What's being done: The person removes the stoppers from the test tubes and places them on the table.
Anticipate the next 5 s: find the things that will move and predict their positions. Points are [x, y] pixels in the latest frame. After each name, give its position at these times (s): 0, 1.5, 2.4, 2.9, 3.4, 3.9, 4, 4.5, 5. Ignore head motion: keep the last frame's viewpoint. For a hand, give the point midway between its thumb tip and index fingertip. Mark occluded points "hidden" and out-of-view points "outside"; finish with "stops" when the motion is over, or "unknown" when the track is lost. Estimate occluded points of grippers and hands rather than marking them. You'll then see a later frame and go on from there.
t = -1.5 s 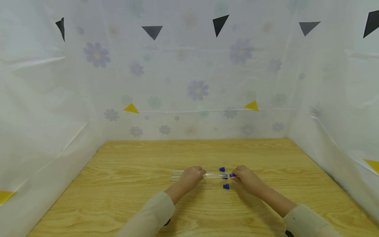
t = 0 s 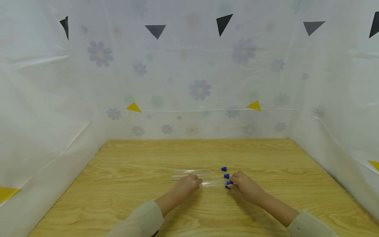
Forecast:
clear glass test tube: [207, 184] [203, 192] [202, 193] [202, 194] [202, 195] [202, 197] [202, 197] [199, 195] [197, 195]
blue stopper: [229, 183] [226, 191] [225, 192] [225, 193] [226, 195] [226, 196] [225, 196] [227, 193] [229, 196]
left hand: [201, 186] [197, 193] [196, 195] [195, 196] [195, 197] [195, 198] [195, 198] [194, 197] [189, 195]
right hand: [230, 185] [227, 193] [227, 195] [227, 197] [226, 199] [226, 201] [226, 201] [227, 197] [231, 200]

